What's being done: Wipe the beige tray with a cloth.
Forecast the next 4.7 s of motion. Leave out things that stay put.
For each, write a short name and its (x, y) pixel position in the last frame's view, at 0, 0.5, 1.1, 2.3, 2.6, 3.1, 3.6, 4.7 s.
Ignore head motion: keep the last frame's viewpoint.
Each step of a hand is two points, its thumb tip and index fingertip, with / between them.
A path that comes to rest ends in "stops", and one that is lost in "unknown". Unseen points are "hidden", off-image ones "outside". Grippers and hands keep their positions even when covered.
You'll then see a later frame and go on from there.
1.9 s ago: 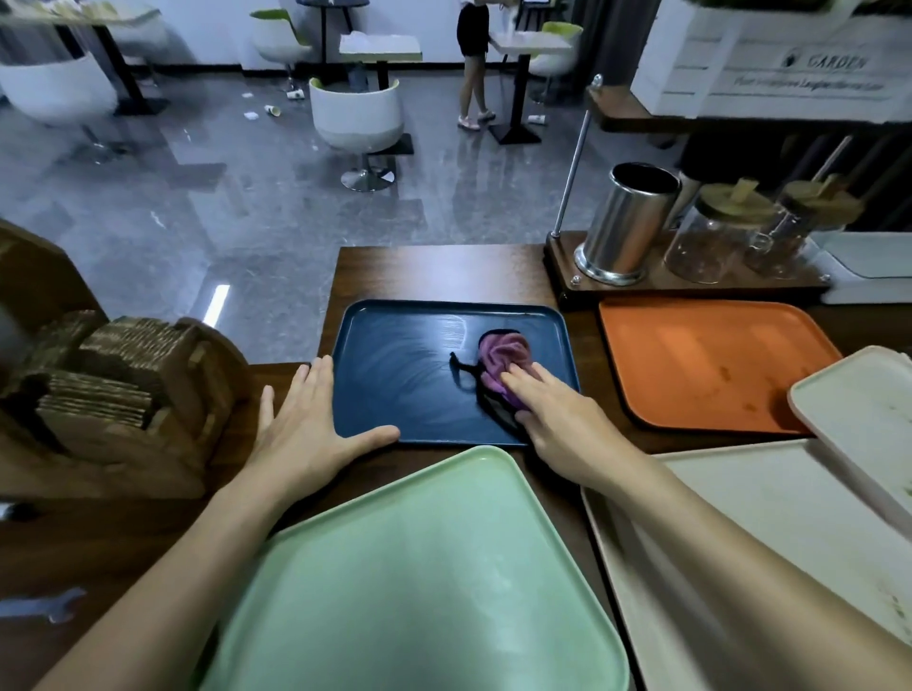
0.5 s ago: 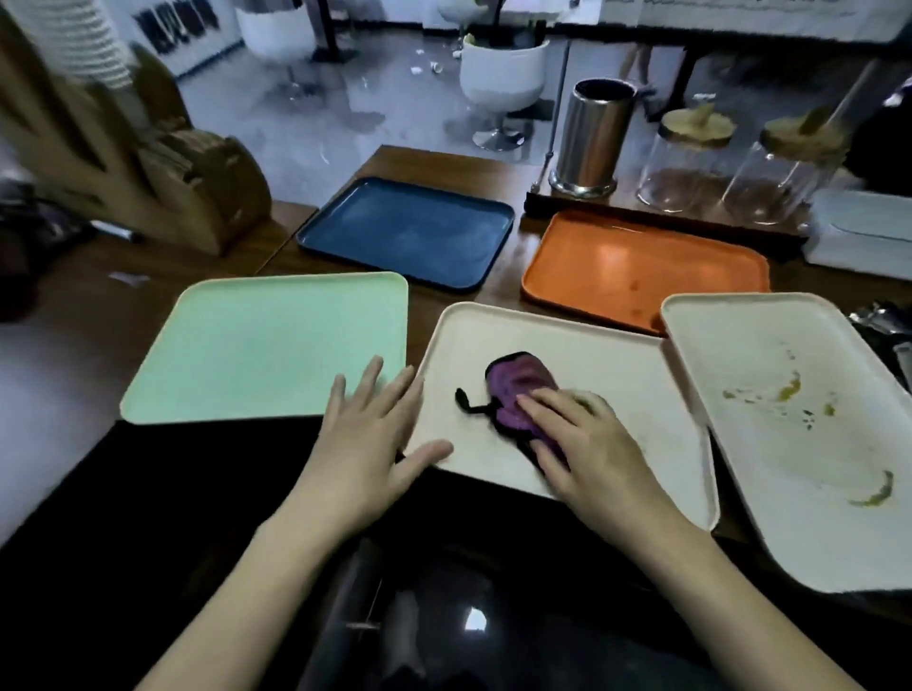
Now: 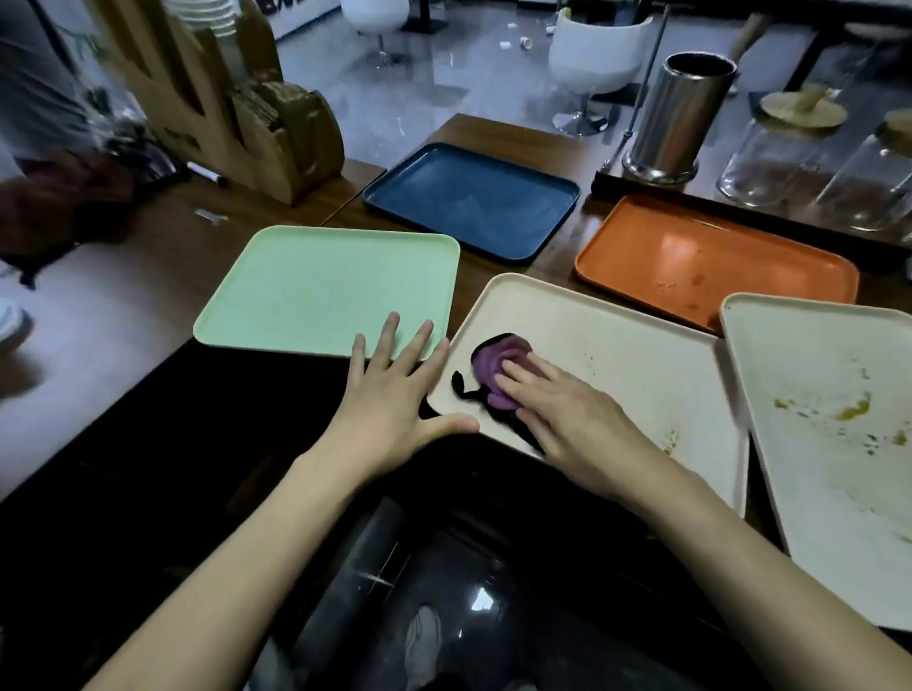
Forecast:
purple cloth with black trim: (499, 370) (501, 285) (464, 365) (512, 276) (581, 318) (488, 374) (662, 407) (706, 343)
left hand: (480, 420)/(448, 335) (472, 413)/(452, 332) (478, 415)/(463, 352) (464, 413)/(470, 349) (466, 412)/(469, 348) (463, 414)/(471, 336) (473, 416)/(466, 344) (554, 437)/(555, 343)
right hand: (517, 404)/(494, 369) (507, 309)/(494, 296) (474, 393)/(458, 376) (511, 315)/(503, 295) (580, 349)/(575, 315) (507, 410)/(480, 377) (668, 445)/(651, 401) (683, 378)/(700, 340)

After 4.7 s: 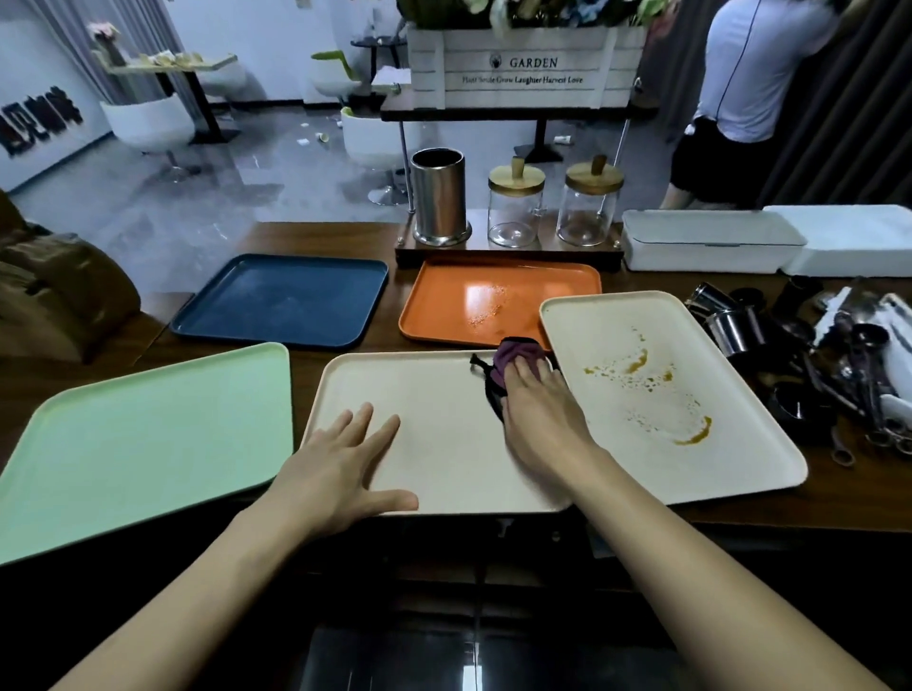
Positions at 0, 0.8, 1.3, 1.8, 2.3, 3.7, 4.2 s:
purple cloth with black trim: (516, 365) (425, 368) (475, 364) (390, 369) (317, 450) (584, 347) (612, 345)
left hand: (420, 497)/(399, 409) (417, 495)/(379, 403) (343, 497)/(321, 399) (321, 519)/(314, 387) (324, 515)/(310, 390) (519, 315)/(519, 289) (556, 327)/(545, 288)
right hand: (510, 399)/(512, 363) (427, 391)/(423, 357) (475, 390)/(473, 355) (381, 396)/(387, 363) (332, 484)/(304, 454) (581, 373)/(581, 332) (603, 370)/(599, 338)

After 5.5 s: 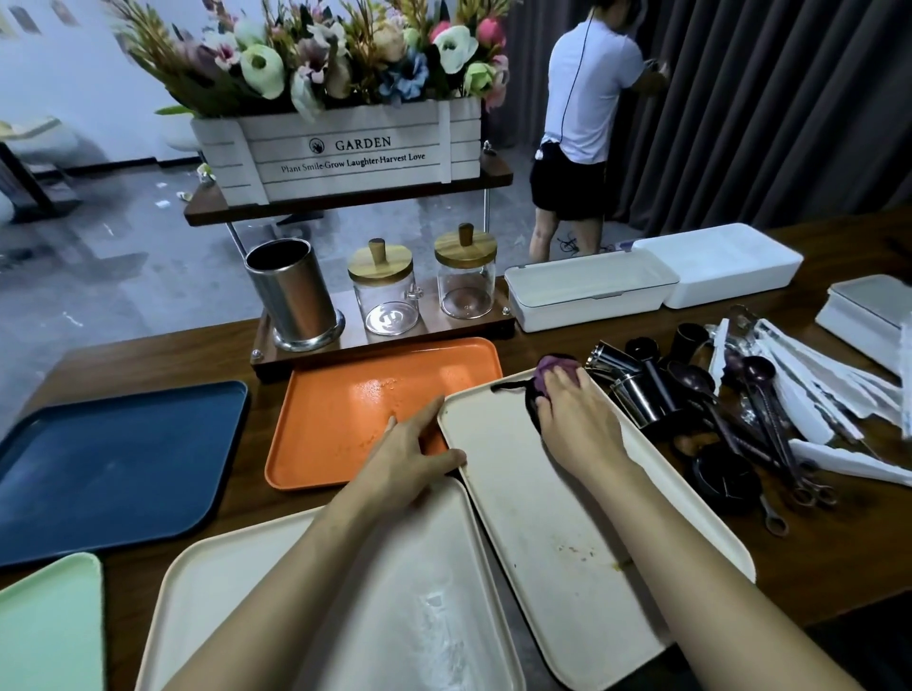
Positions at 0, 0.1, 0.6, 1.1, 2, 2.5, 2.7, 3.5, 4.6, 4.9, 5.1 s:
purple cloth with black trim: (553, 380) (547, 382) (460, 412) (460, 414) (475, 437) (521, 534) (522, 538) (559, 394) (506, 489) (617, 453) (589, 473)
beige tray: (584, 506) (584, 506) (584, 506) (584, 506) (610, 522) (595, 522) (595, 526) (598, 530) (600, 540) stops
left hand: (460, 452)/(437, 390) (464, 452)/(438, 389) (458, 448)/(444, 390) (427, 411)/(449, 398) (438, 433)/(444, 419) (431, 435)/(436, 419) (449, 451)/(440, 415) (473, 475)/(457, 423) (516, 545)/(461, 435) (517, 548)/(462, 439) (504, 541)/(461, 441)
right hand: (542, 397)/(549, 373) (534, 401)/(537, 375) (467, 442)/(443, 408) (468, 444)/(444, 406) (483, 467)/(455, 438) (545, 578)/(502, 542) (546, 585)/(502, 542) (555, 417)/(552, 392) (528, 561)/(504, 502) (624, 484)/(613, 437) (595, 514)/(576, 456)

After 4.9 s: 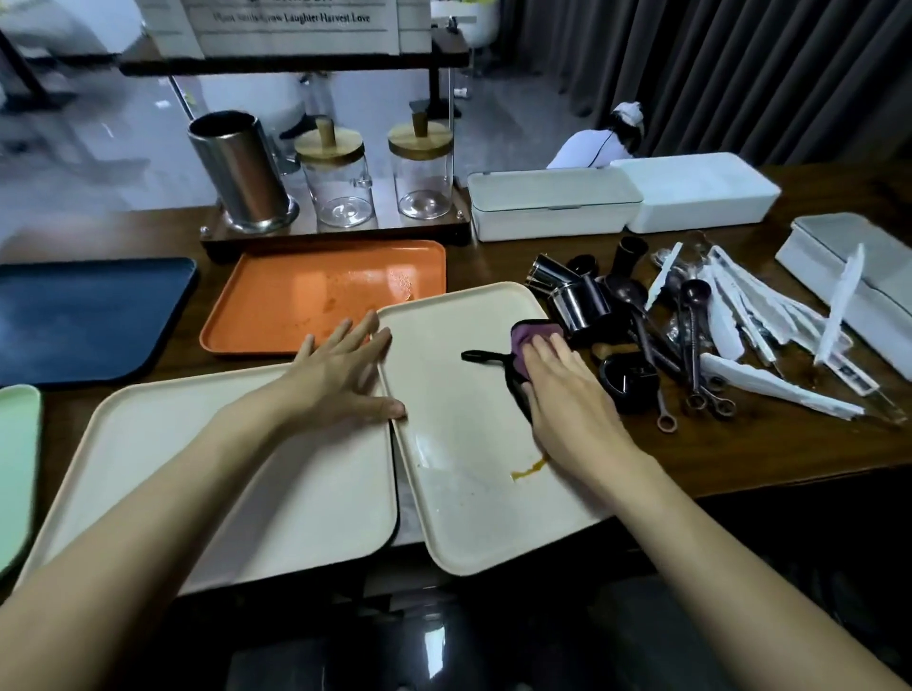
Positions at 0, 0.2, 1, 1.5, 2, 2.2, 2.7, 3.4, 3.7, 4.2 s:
purple cloth with black trim: (533, 350) (500, 363) (436, 473) (425, 423) (538, 433) (562, 424) (482, 444) (558, 437) (560, 400) (463, 310)
left hand: (408, 410)/(390, 325) (406, 410)/(389, 327) (403, 407)/(386, 331) (395, 393)/(389, 344) (388, 392)/(385, 343) (399, 399)/(386, 340) (417, 462)/(387, 344) stops
right hand: (533, 377)/(533, 336) (498, 399)/(491, 348) (451, 533)/(431, 471) (427, 476)/(411, 408) (546, 465)/(533, 409) (568, 463)/(558, 402) (488, 506)/(474, 428) (569, 513)/(561, 448) (562, 453)/(558, 383) (460, 338)/(456, 297)

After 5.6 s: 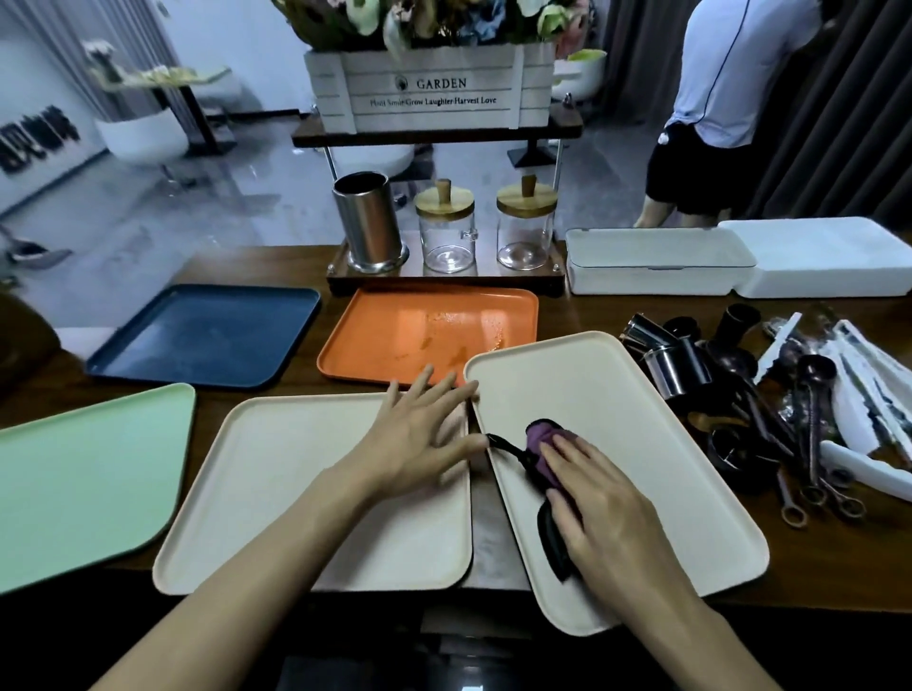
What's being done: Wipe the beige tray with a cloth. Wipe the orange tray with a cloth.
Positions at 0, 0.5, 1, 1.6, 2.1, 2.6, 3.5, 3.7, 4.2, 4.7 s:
purple cloth with black trim: (551, 459) (565, 481) (512, 418) (370, 337) (352, 313) (340, 337) (375, 360) (379, 355) (360, 304) (421, 299)
left hand: (486, 434)/(475, 377) (344, 363)/(341, 346) (314, 376)/(326, 333) (326, 379)/(324, 327) (329, 383)/(325, 328) (328, 385)/(325, 331) (328, 383)/(332, 335) (333, 389)/(332, 333) (331, 386)/(334, 352) (332, 387)/(335, 345)
right hand: (553, 494)/(545, 445) (550, 524)/(558, 485) (504, 437)/(506, 397) (370, 354)/(371, 337) (351, 329)/(347, 317) (342, 353)/(328, 342) (394, 372)/(363, 362) (399, 371)/(367, 355) (359, 321)/(358, 303) (419, 314)/(423, 311)

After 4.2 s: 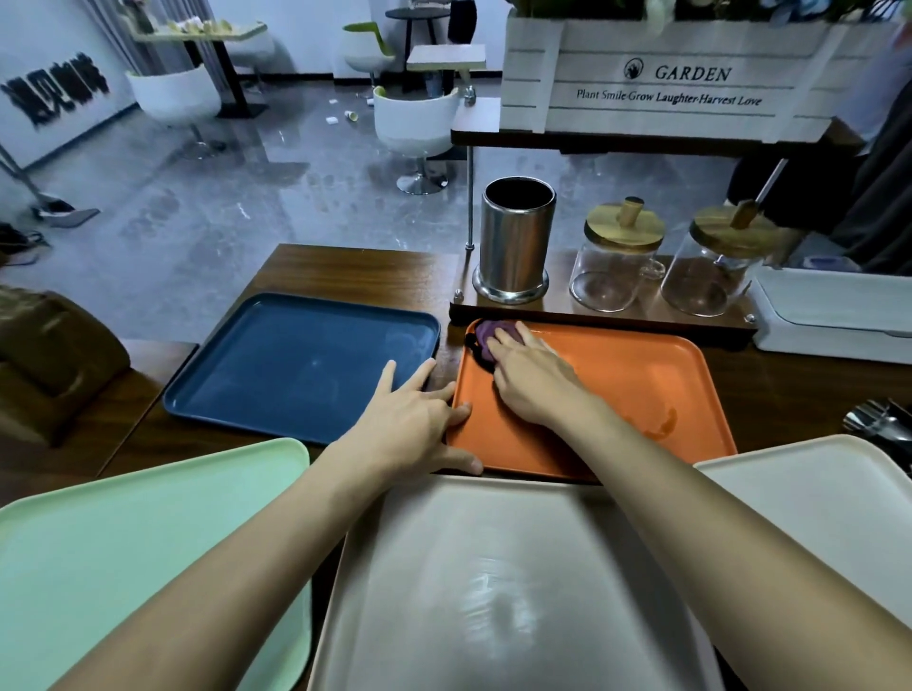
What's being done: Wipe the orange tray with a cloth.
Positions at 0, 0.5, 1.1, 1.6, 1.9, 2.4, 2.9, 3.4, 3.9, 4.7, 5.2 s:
purple cloth with black trim: (494, 342) (575, 344) (631, 349) (499, 387) (513, 390) (621, 390) (531, 397) (649, 375) (543, 396) (662, 387) (667, 372)
left hand: (484, 463)/(469, 406) (486, 464)/(470, 397) (499, 449)/(484, 374) (498, 445)/(482, 366) (497, 446)/(480, 362) (496, 445)/(474, 363) (498, 445)/(478, 361) (499, 443)/(476, 359) (498, 447)/(476, 365) (497, 447)/(475, 362) (501, 454)/(475, 364)
right hand: (497, 366)/(488, 338) (576, 365)/(572, 357) (630, 371)/(624, 340) (494, 426)/(490, 373) (524, 429)/(505, 378) (636, 432)/(616, 376) (538, 434)/(525, 390) (666, 404)/(637, 369) (554, 435)/(534, 387) (678, 437)/(658, 378) (656, 392)/(654, 354)

